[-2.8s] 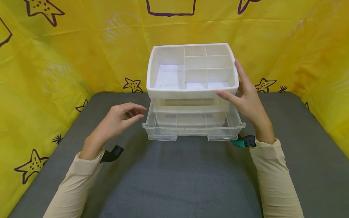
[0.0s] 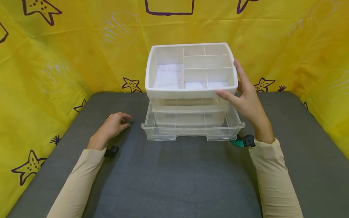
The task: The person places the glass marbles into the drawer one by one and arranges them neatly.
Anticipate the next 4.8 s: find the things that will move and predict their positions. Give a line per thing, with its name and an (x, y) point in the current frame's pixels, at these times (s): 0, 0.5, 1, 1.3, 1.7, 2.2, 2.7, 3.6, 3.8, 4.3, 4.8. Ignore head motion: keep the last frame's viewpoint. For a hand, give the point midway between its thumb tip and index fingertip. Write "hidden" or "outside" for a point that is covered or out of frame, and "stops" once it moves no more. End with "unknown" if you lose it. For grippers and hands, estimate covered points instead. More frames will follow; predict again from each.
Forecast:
left hand: (127, 123) (127, 124) (128, 125) (129, 124) (129, 122) (130, 120) (131, 117) (135, 108) (136, 107) (140, 107) (151, 108)

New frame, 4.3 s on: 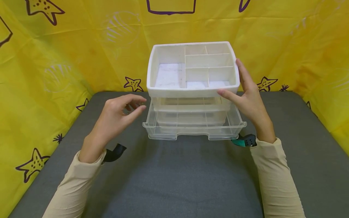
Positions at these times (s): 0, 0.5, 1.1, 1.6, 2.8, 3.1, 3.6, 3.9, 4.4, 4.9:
green glass marble: hidden (154, 105) (166, 106) (176, 108) (186, 118) (187, 120) (187, 122) (190, 123) (196, 124) (196, 124)
left hand: (141, 106) (153, 107) (167, 110) (177, 111) (187, 122) (187, 123) (187, 125) (186, 125) (185, 119) (175, 111)

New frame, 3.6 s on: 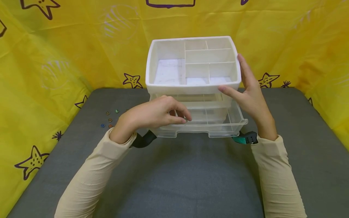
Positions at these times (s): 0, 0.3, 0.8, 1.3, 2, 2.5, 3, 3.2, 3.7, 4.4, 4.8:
green glass marble: (187, 121) (190, 121) (196, 122) (196, 122) (196, 122) hidden hidden hidden hidden hidden hidden
left hand: (187, 123) (186, 123) (185, 117) (174, 109) (155, 106) (146, 109) (138, 110) (137, 110) (135, 110) (132, 112) (128, 116)

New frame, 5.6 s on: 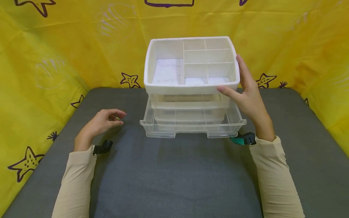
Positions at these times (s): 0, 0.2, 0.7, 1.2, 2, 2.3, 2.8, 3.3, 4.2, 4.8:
yellow-green glass marble: hidden hidden hidden (122, 125) (123, 124) (124, 123) (123, 119) (126, 116) (129, 112) (129, 108)
left hand: (121, 120) (121, 122) (120, 125) (119, 126) (122, 126) (121, 124) (121, 120) (124, 118) (126, 113) (125, 109)

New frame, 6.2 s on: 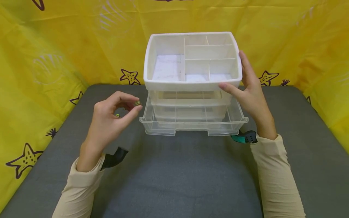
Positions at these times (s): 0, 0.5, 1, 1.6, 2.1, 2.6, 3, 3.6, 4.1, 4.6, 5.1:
yellow-green glass marble: (139, 104) (151, 107) (166, 109) (177, 107) (182, 109) (184, 111) (185, 114) (186, 118) (190, 119) stops
left hand: (136, 106) (148, 110) (163, 112) (175, 110) (181, 112) (181, 114) (183, 117) (185, 121) (184, 119) (178, 108) (164, 108)

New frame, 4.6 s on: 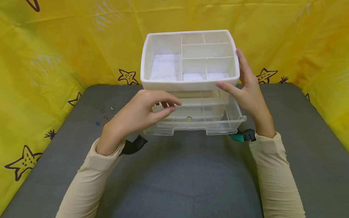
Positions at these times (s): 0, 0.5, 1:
left hand: (175, 108) (161, 108) (147, 105)

